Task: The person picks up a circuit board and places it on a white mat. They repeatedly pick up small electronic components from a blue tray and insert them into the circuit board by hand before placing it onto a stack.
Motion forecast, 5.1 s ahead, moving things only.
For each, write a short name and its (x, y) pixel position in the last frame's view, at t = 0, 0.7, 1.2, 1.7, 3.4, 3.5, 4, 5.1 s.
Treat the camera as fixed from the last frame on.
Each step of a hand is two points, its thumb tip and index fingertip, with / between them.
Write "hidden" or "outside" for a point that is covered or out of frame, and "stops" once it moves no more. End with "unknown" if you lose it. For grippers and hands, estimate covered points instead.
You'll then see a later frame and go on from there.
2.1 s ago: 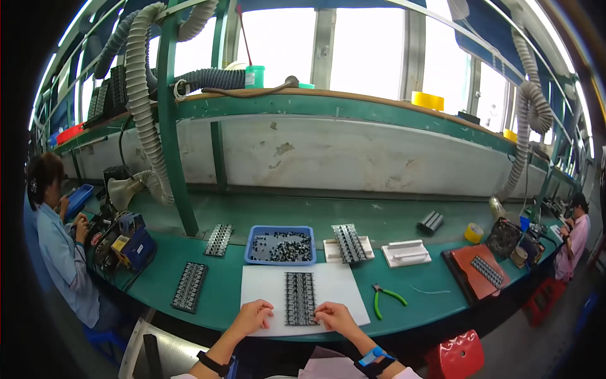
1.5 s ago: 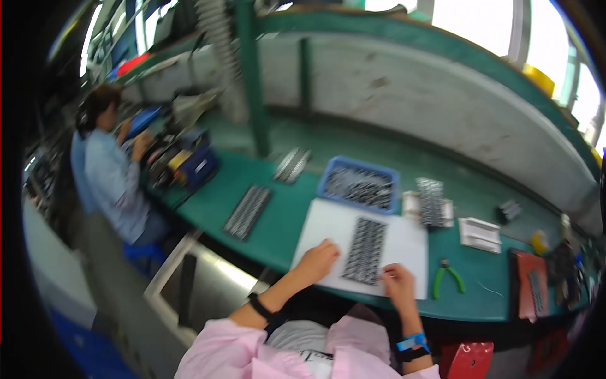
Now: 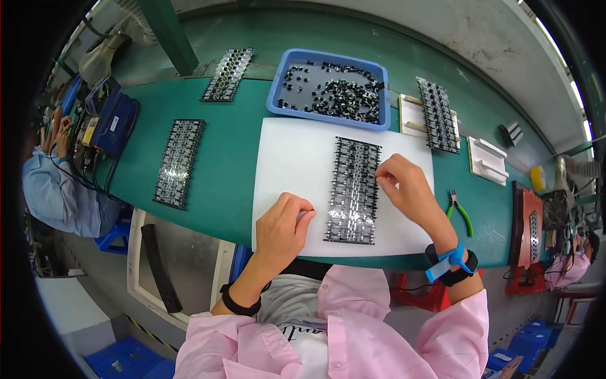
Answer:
small black electronic component: (377, 177) (363, 184) (363, 184) (364, 183) hidden hidden hidden hidden
small black electronic component: (312, 210) (312, 211) (314, 213) (315, 214) (341, 183) (343, 184) hidden hidden
left hand: (311, 212)/(307, 211) (311, 214)/(307, 211) (310, 215)/(307, 213) (313, 217)/(309, 215) (338, 183)/(340, 178) (337, 187)/(341, 179) (302, 106)/(300, 95) (334, 85)/(331, 82)
right hand: (383, 182)/(383, 179) (371, 186)/(370, 182) (371, 184)/(369, 183) (370, 186)/(370, 183) (369, 237)/(368, 227) (372, 237)/(371, 228) (381, 135)/(379, 124) (358, 87)/(353, 87)

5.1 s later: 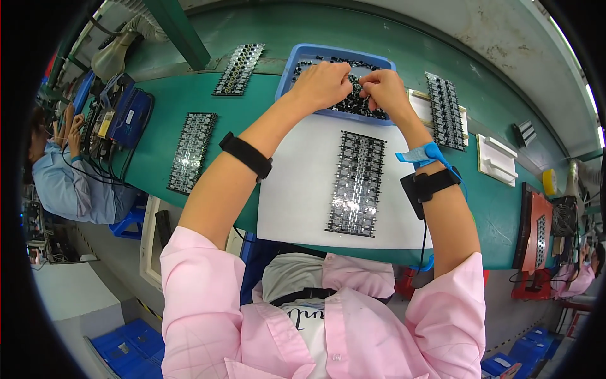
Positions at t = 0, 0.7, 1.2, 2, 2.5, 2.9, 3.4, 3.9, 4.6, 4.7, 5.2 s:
small black electronic component: (361, 82) (385, 205) (375, 204) (368, 192) (366, 189) hidden hidden hidden hidden hidden hidden
small black electronic component: hidden (323, 200) (315, 195) (310, 195) (309, 193) (347, 199) (347, 189) hidden hidden hidden hidden
left hand: (342, 83)/(339, 80) (318, 202)/(322, 198) (310, 198)/(309, 193) (308, 198)/(307, 195) (306, 195)/(304, 192) (338, 193)/(340, 189) (343, 189)/(344, 185) (324, 174)/(327, 163) (339, 91)/(341, 87) (338, 89)/(339, 85) (343, 84)/(340, 81)
right hand: (366, 84)/(362, 85) (386, 211)/(385, 209) (379, 205)/(379, 204) (375, 196)/(372, 192) (382, 198)/(373, 188) (395, 222)/(386, 207) (383, 229)/(379, 218) (403, 222)/(396, 213) (355, 94)/(353, 89) (357, 91)/(356, 88) (383, 87)/(379, 85)

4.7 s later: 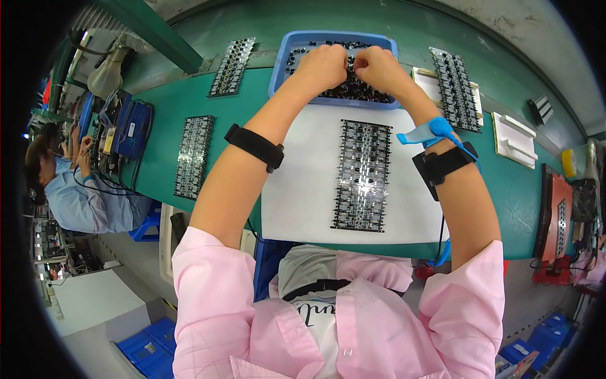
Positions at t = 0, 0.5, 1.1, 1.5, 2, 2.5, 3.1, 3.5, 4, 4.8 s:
small black electronic component: hidden (378, 61) (387, 193) (375, 189) (376, 190) (375, 184) hidden hidden hidden hidden
small black electronic component: hidden hidden (325, 191) (328, 194) (325, 195) (323, 193) (355, 188) (354, 189) (351, 188) hidden
left hand: (339, 72)/(340, 68) (342, 66)/(339, 63) (323, 195)/(326, 192) (328, 197)/(322, 194) (325, 199)/(321, 196) (324, 199)/(321, 196) (349, 190)/(351, 185) (349, 190)/(350, 187) (343, 195)/(348, 186) (345, 79)/(345, 74)
right hand: (359, 72)/(357, 69) (385, 65)/(381, 63) (392, 197)/(388, 191) (381, 192)/(380, 187) (383, 193)/(381, 190) (387, 194)/(380, 186) (391, 206)/(384, 200) (389, 208)/(382, 203) (402, 209)/(396, 204) (354, 72)/(356, 68)

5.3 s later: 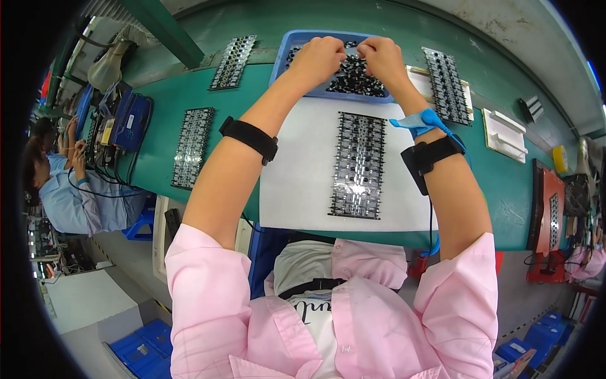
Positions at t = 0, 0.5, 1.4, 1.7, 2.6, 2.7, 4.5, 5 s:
small black electronic component: hidden (395, 99) (377, 197) (376, 196) (368, 193) (368, 192) hidden hidden
small black electronic component: hidden (337, 51) (325, 182) (322, 185) (315, 183) (314, 184) (344, 190) (347, 191)
left hand: (340, 58)/(339, 59) (334, 54)/(330, 55) (319, 187)/(328, 180) (318, 188)/(323, 179) (313, 186)/(313, 181) (312, 188)/(311, 183) (337, 192)/(341, 186) (340, 192)/(345, 186)
right hand: (363, 46)/(359, 46) (402, 99)/(398, 104) (383, 200)/(379, 196) (383, 197)/(378, 191) (376, 193)/(374, 190) (377, 193)/(374, 188) (380, 197)/(375, 193) (378, 198)/(375, 193)

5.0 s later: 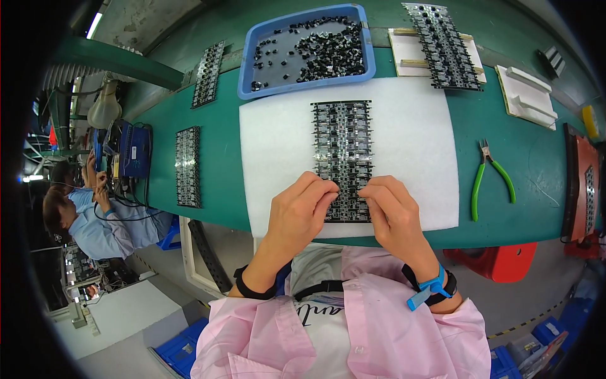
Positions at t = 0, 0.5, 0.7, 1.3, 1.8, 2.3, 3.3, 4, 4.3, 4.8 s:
small black electronic component: hidden hidden hidden hidden hidden (320, 23) (382, 200) (363, 203) stops
small black electronic component: hidden hidden hidden hidden hidden hidden (316, 50) (303, 187) (310, 191) (309, 193)
left hand: (331, 194)/(334, 187) (331, 197)/(334, 189) (301, 190)/(306, 176) (301, 63)/(306, 37) (296, 42)/(302, 40) (305, 49)/(310, 48) (311, 46)/(318, 47) (302, 191)/(308, 183) (306, 196)/(308, 190) (307, 197)/(304, 192)
right hand: (374, 197)/(367, 193) (373, 197)/(366, 193) (391, 201)/(386, 192) (315, 61)/(316, 56) (306, 44)/(313, 41) (326, 24)/(320, 25) (389, 201)/(385, 199) (372, 206)/(369, 201) stops

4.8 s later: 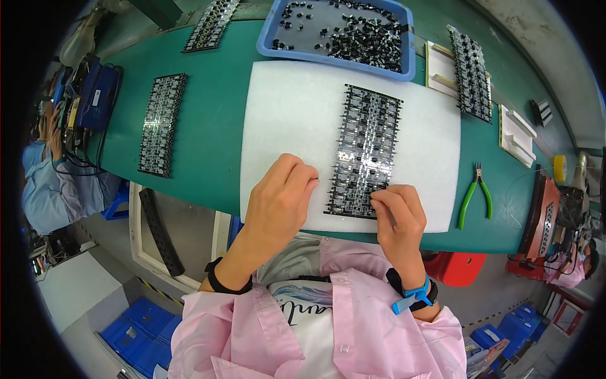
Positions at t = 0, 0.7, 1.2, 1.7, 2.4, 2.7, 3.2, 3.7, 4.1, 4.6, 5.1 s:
small black electronic component: (316, 179) (335, 192) (350, 197) hidden hidden hidden hidden hidden hidden hidden hidden
small black electronic component: hidden hidden hidden hidden hidden hidden (399, 16) (403, 205) (370, 211) (366, 206) hidden
small black electronic component: hidden hidden hidden hidden hidden hidden hidden (349, 13) (308, 163) (312, 182) (309, 183)
left hand: (312, 183)/(313, 177) (329, 193)/(329, 188) (345, 198)/(347, 193) (333, 195)/(335, 189) (344, 37)/(342, 30) (345, 27)/(340, 25) (348, 17)/(352, 17) (345, 13)/(349, 10) (300, 164)/(306, 158) (307, 187)/(305, 184) (302, 185)/(302, 182)
right hand: (377, 203)/(379, 197) (379, 200)/(376, 194) (382, 200)/(377, 195) (401, 201)/(402, 193) (363, 40)/(363, 34) (364, 28)/(367, 25) (405, 18)/(400, 18) (409, 208)/(405, 197) (375, 215)/(375, 210) (374, 210)/(374, 205) unknown

